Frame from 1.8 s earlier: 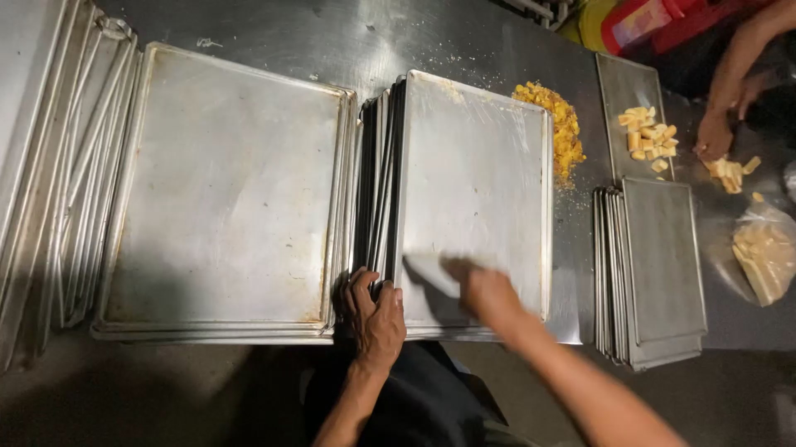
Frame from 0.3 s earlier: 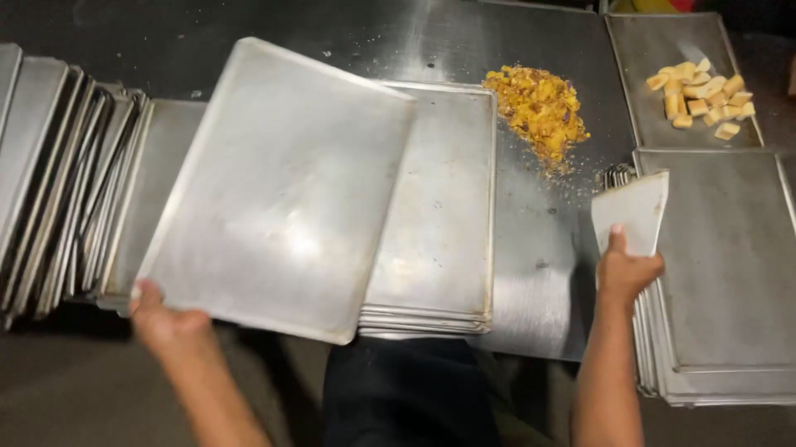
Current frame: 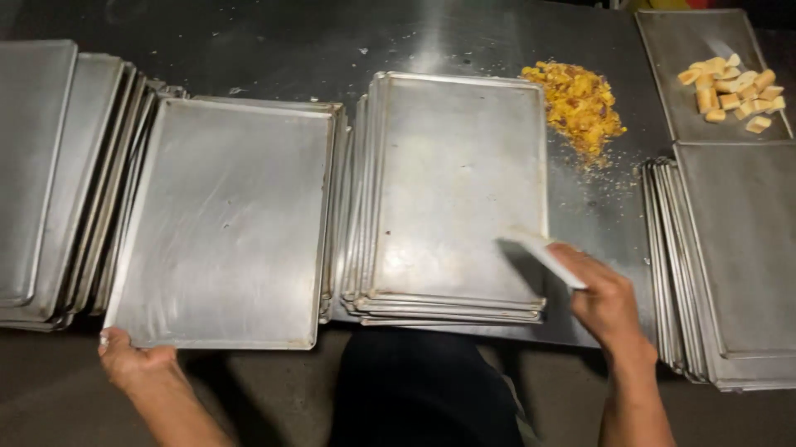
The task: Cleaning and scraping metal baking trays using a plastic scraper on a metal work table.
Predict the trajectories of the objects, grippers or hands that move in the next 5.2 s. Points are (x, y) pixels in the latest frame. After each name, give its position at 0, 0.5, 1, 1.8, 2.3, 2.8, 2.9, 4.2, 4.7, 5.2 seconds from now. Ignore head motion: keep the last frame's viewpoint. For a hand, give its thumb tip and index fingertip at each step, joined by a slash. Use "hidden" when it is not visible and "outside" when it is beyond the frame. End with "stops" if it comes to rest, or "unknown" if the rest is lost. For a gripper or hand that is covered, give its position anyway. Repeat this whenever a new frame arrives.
white plastic scraper: (547, 258) (437, 312) (400, 96) (394, 245) (470, 228) (454, 219) (415, 300) (632, 199) (480, 233) (298, 274)
metal baking tray: (226, 223) (180, 208) (180, 208) (180, 208) (180, 208) (180, 208) (180, 208) (180, 208) (180, 208) hidden
metal baking tray: (460, 190) (460, 190) (460, 190) (460, 190) (460, 190) (460, 190) (460, 190) (460, 190) (402, 195) (220, 214)
left hand: (112, 329)/(110, 322) (332, 269)/(330, 250) (353, 271)/(330, 243) (347, 267)/(327, 240) (351, 266)/(329, 239) (339, 262)/(319, 235) (344, 265)/(326, 238) (329, 239)/(307, 241) (304, 214)/(280, 233) (107, 257)/(115, 263)
right hand: (585, 270)/(569, 241) (442, 332)/(419, 300) (419, 122)/(420, 111) (422, 261)/(396, 240) (495, 237)/(469, 219) (480, 232)/(467, 230) (434, 315)/(411, 277) (607, 194)/(616, 189) (474, 254)/(484, 221) (297, 296)/(310, 277)

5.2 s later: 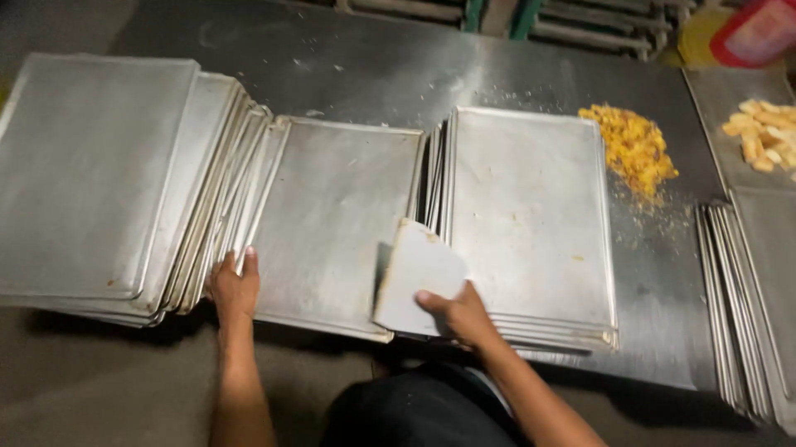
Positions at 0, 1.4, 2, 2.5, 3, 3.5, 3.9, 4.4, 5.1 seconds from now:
white plastic scraper: (420, 281) (547, 256) (528, 263) (539, 110) (489, 182) (552, 116) (648, 221) (604, 237) (381, 277)
metal baking tray: (330, 226) (296, 194) (296, 194) (296, 194) (296, 194) (296, 194) (296, 194) (296, 194) hidden
metal baking tray: (531, 217) (531, 217) (531, 217) (531, 217) (531, 217) (531, 217) (531, 217) (468, 214) (318, 226)
left hand: (248, 253)/(244, 260) (431, 265)/(417, 242) (429, 261)/(413, 240) (427, 264)/(413, 243) (429, 266)/(416, 246) (389, 269)/(378, 247) (384, 279)/(378, 251) (423, 247)/(396, 257) (217, 246)/(207, 262)
right hand: (423, 299)/(426, 284) (564, 281)/(540, 246) (536, 280)/(519, 250) (563, 132)/(559, 124) (512, 199)/(498, 181) (573, 133)/(559, 121) (629, 230)/(639, 241) (617, 247)/(610, 233) (382, 295)/(390, 279)

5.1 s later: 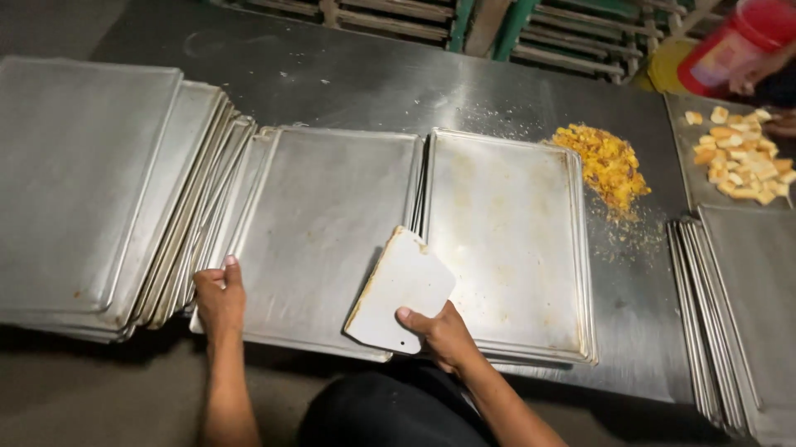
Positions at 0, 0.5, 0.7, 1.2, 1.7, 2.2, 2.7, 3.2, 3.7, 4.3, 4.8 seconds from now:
white plastic scraper: (398, 292) (487, 328) (466, 260) (460, 245) (524, 155) (505, 311) (515, 304) (512, 160) (466, 242) (605, 266) (560, 331)
metal baking tray: (326, 238) (287, 213) (287, 213) (287, 213) (287, 213) (287, 213) (287, 213) (287, 213) (287, 213) (287, 213) hidden
yellow-stained metal baking tray: (504, 242) (504, 242) (504, 242) (504, 242) (504, 242) (504, 242) (504, 242) (504, 242) (504, 242) (338, 260) (302, 237)
left hand: (233, 260)/(220, 275) (415, 275)/(406, 256) (412, 277)/(405, 259) (403, 273)/(396, 255) (405, 270)/(397, 251) (407, 271)/(398, 274) (403, 272)/(398, 278) (404, 276)/(401, 281) (404, 270)/(394, 282) (226, 305)/(232, 309) (252, 316)/(227, 337)
right hand: (400, 310)/(405, 293) (502, 361)/(473, 314) (491, 269)/(465, 253) (483, 260)/(464, 232) (548, 175)/(531, 156) (532, 324)/(498, 292) (522, 322)/(505, 295) (516, 151)/(515, 150) (480, 247)/(470, 238) (601, 282)/(610, 271) (574, 356)/(557, 317)

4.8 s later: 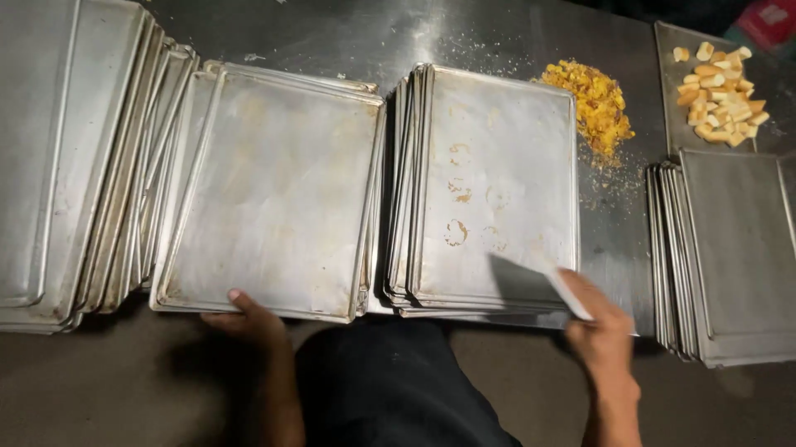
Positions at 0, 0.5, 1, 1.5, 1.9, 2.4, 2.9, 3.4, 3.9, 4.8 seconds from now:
white plastic scraper: (566, 291) (456, 239) (459, 277) (453, 94) (499, 251) (488, 159) (446, 105) (454, 143) (462, 73) (526, 70)
yellow-stained metal baking tray: (276, 196) (228, 165) stops
left hand: (233, 289)/(204, 312) (407, 266)/(382, 240) (388, 251)/(374, 221) (383, 247)/(371, 218) (384, 244)/(373, 215) (376, 238)/(363, 210) (377, 245)/(364, 214) (376, 238)/(363, 208) (375, 243)/(363, 213) (359, 258)/(354, 229)
right hand: (577, 314)/(565, 279) (482, 258)/(465, 232) (472, 293)/(449, 260) (474, 108)/(475, 104) (520, 269)/(499, 240) (512, 178)/(491, 150) (464, 119)/(468, 121) (477, 152)/(459, 140) (473, 78)/(470, 77) (541, 96)/(534, 71)

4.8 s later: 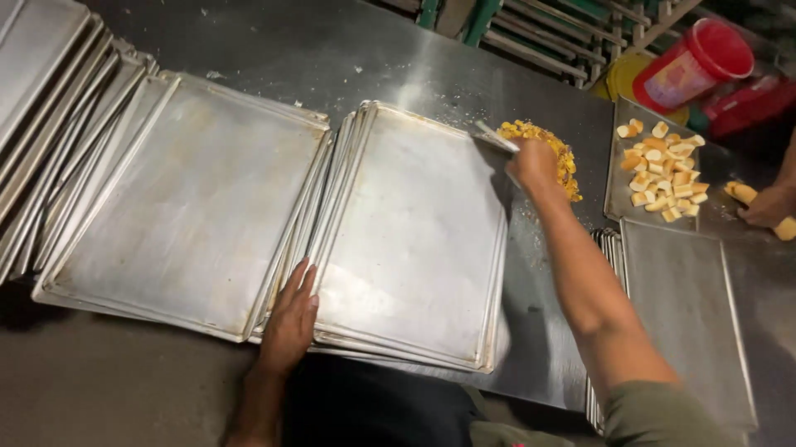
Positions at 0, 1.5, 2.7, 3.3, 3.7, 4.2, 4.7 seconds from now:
white plastic scraper: (501, 139) (625, 173) (410, 328) (415, 131) (411, 302) (477, 129) (389, 313)
metal baking tray with ring marks: (417, 236) (557, 223) (178, 187) stops
left hand: (314, 297)/(315, 268) (551, 213)/(531, 209) (149, 224)/(102, 201) (331, 275)/(323, 245) (325, 273)/(319, 244) (319, 272)/(314, 244) (319, 271)/(314, 278)
right hand: (514, 163)/(508, 140) (629, 193)/(676, 180) (407, 350)/(387, 317) (427, 141)/(419, 134) (430, 312)/(399, 286) (492, 137)/(488, 130) (388, 352)/(371, 298)

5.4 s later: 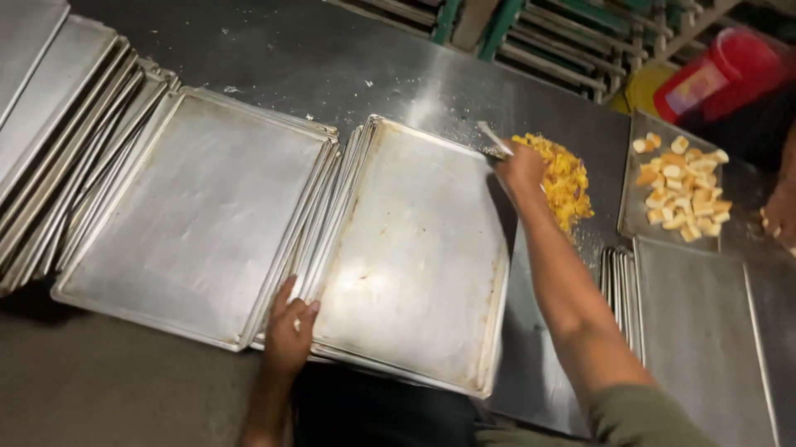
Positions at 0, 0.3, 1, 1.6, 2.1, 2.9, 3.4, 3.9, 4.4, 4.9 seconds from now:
white plastic scraper: (496, 140) (594, 242) (517, 312) (397, 328) (443, 158) (463, 196) (472, 207) (430, 270) (421, 290) (428, 284)
brown-edged metal baking tray: (417, 255) (411, 245) (209, 212) (193, 182) stops
left hand: (313, 302)/(305, 313) (284, 286)/(288, 291) (51, 292)/(57, 285) (344, 286)/(328, 257) (340, 285)/(329, 255) (332, 280)/(322, 249) (327, 276)/(319, 248) (325, 274)/(315, 248) stops
right hand: (493, 158)/(499, 141) (594, 243)/(595, 242) (527, 329)/(511, 293) (404, 353)/(387, 315) (449, 176)/(456, 172) (479, 216)/(468, 195) (489, 222)/(498, 222) (451, 296)/(432, 262) (441, 305)/(419, 270) (452, 299)/(430, 271)

